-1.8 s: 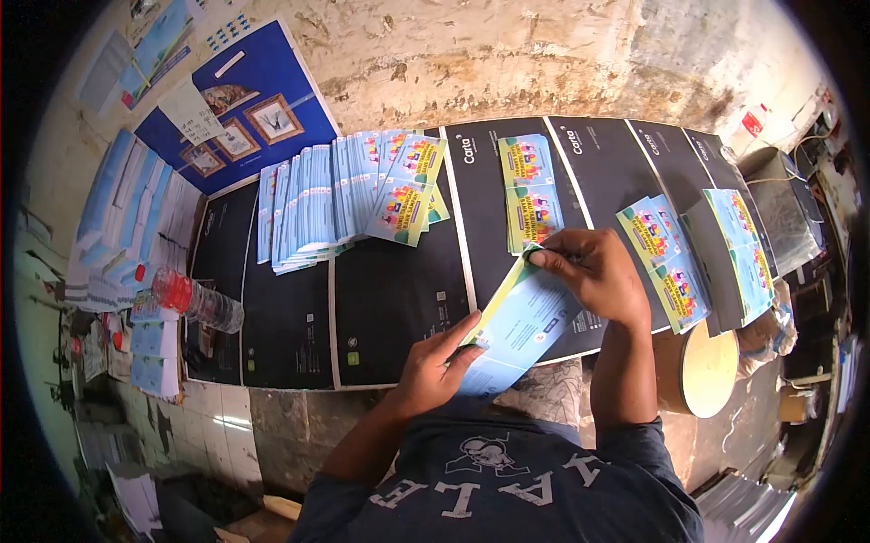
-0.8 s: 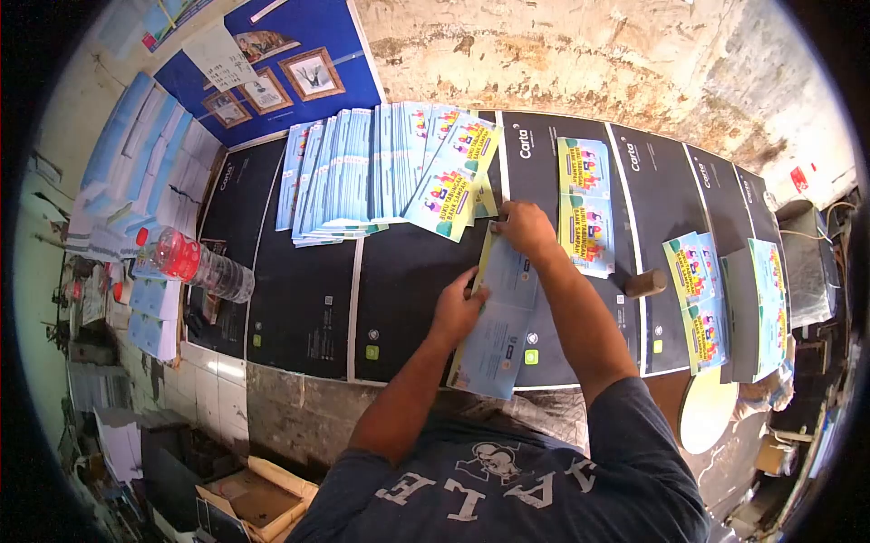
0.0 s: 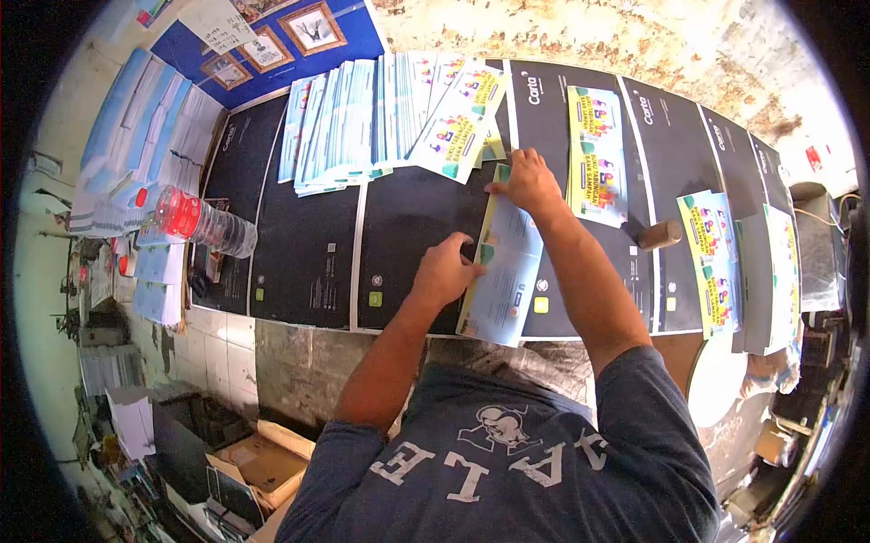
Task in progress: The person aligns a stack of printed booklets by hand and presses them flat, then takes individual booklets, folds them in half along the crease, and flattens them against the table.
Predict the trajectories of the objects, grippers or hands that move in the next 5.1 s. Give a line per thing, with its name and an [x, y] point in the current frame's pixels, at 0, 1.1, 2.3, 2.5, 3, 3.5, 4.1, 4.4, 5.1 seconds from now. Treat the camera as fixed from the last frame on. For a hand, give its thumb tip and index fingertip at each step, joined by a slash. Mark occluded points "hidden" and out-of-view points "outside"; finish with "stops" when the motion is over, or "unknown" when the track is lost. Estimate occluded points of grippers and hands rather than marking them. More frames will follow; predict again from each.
light blue and yellow printed booklet: [504, 255] [509, 257] [509, 262] [510, 262] [512, 255] [515, 254] [519, 244] [522, 237] [525, 244]
left hand: [481, 270]/[467, 243] [479, 266]/[466, 256] [475, 315]/[460, 304] [475, 321]/[456, 299] [470, 309]/[501, 239] [468, 313]/[504, 238] [471, 306]/[506, 231] [477, 299]/[506, 222] [485, 296]/[505, 222]
right hand: [490, 191]/[515, 158] [491, 235]/[515, 174] [486, 256]/[511, 179] [487, 255]/[511, 179] [502, 227]/[512, 183] [538, 280]/[567, 241] [557, 168]/[590, 132] [552, 190]/[585, 137] [530, 343]/[559, 273]

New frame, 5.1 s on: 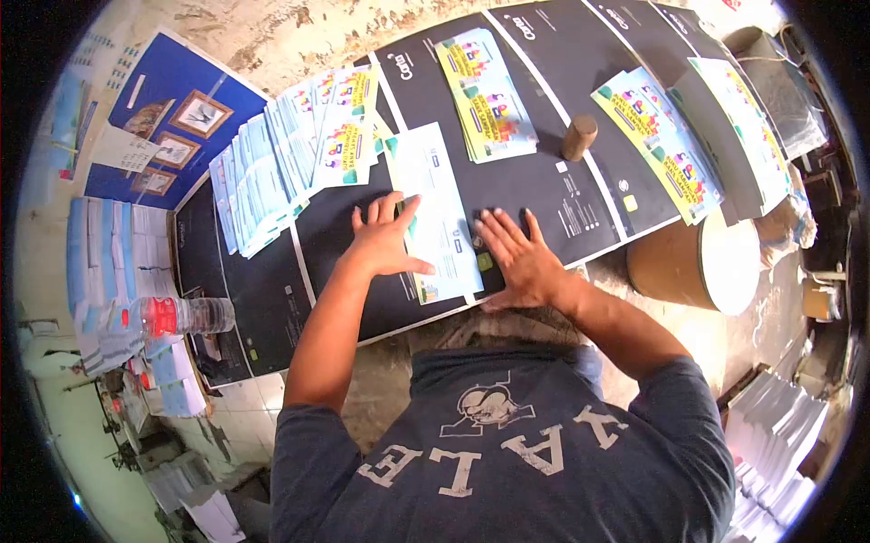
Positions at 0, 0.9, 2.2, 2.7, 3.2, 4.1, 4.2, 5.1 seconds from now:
light blue and yellow printed booklet: [435, 212] [434, 211] [335, 119] [328, 125] stops
light blue and yellow printed booklet: [487, 92] [487, 92] [481, 97] [481, 292] [460, 220] [454, 232] [445, 230] [435, 204]
left hand: [425, 276]/[415, 200] [473, 230]/[432, 194] [372, 163]/[362, 134] [451, 291]/[448, 248] [422, 272]/[382, 230] [417, 262]/[395, 227] [412, 245]/[393, 215] [391, 219]/[377, 199]
right hand: [485, 304]/[483, 224] [448, 130]/[462, 92] [461, 177]/[479, 114] [557, 319]/[524, 298] [456, 227]/[455, 197] [439, 235]/[440, 212] [433, 226]/[437, 209] [416, 199]/[418, 182]

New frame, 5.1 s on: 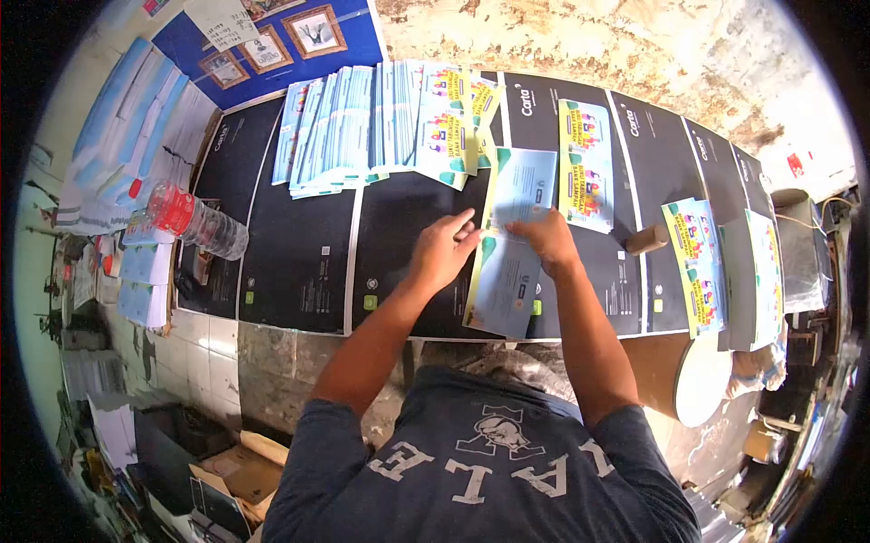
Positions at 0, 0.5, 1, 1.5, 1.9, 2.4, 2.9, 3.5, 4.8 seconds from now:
light blue and yellow printed booklet: [511, 239] [522, 227] [525, 239] [547, 264] [549, 274] [539, 268] [499, 259] stops
left hand: [479, 235]/[471, 210] [494, 234]/[486, 200] [477, 250]/[486, 216] [491, 280]/[507, 245] [500, 290]/[514, 252] [495, 287]/[505, 251] [486, 240]/[477, 224] [486, 242]/[475, 224] [474, 302]/[470, 270]
right hand: [509, 228]/[513, 213] [519, 223]/[524, 200] [582, 197]/[595, 158] [593, 213]/[593, 216] [593, 204]/[595, 210] [574, 196]/[578, 200] [506, 183]/[515, 171] [497, 192]/[514, 171] [492, 229]/[516, 173]

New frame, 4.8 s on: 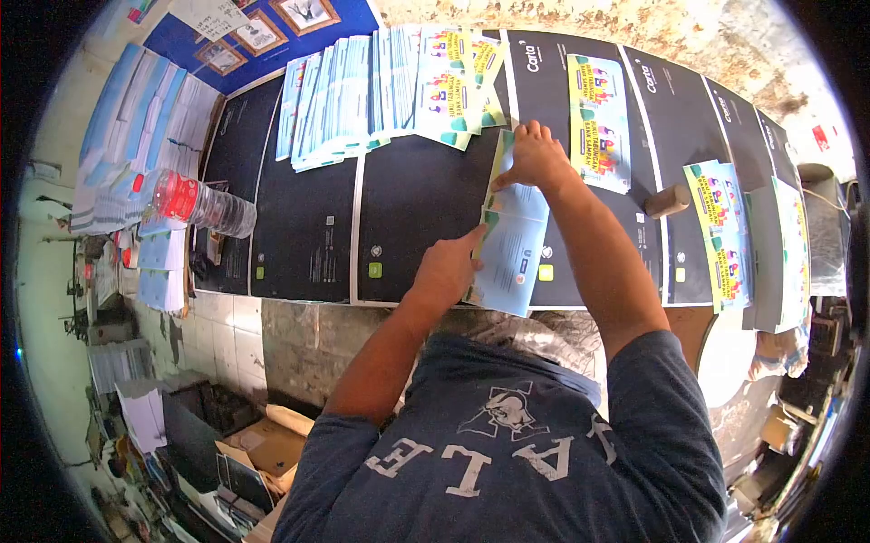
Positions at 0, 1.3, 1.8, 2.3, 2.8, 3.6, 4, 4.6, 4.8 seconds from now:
light blue and yellow printed booklet: [513, 224] [513, 218] [511, 222] [502, 205] [497, 204] [506, 206] [517, 197] [463, 101] [469, 103]
light blue and yellow printed booklet: [600, 117] [600, 117] [600, 117] [600, 117] [600, 117] [600, 117] [600, 117] [573, 201] [577, 242]
left hand: [480, 267]/[476, 233] [477, 274]/[508, 200] [477, 272]/[508, 200] [481, 262]/[497, 181] [480, 262]/[498, 182] [491, 253]/[502, 187] [523, 194]/[529, 185] [513, 149]/[502, 110] [535, 310]/[563, 241]
right hand: [498, 190]/[522, 131] [535, 255]/[552, 243] [559, 146]/[600, 134] [548, 177]/[589, 128] [544, 194]/[582, 133] [523, 322]/[555, 241] [535, 226]/[535, 196] [549, 302]/[575, 244] [586, 332]/[593, 303]

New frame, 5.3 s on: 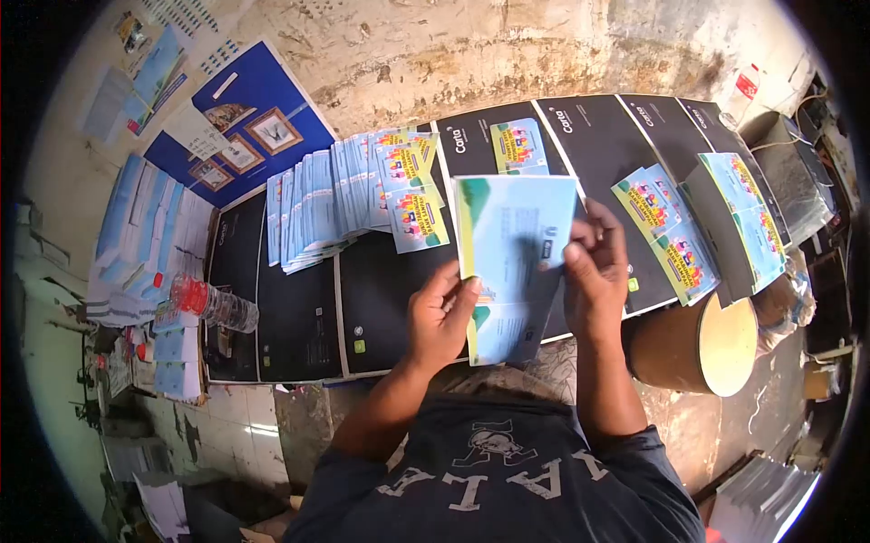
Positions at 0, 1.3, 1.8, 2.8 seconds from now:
light blue and yellow printed booklet: [511, 278] [509, 278] [487, 282] [474, 281]
left hand: [480, 286]/[474, 254] [471, 283]/[455, 247] [454, 266]/[443, 239] [444, 310]/[440, 266]
right hand: [565, 246]/[577, 211] [510, 267]/[516, 242] [479, 273]/[482, 258] [467, 258]/[479, 248]

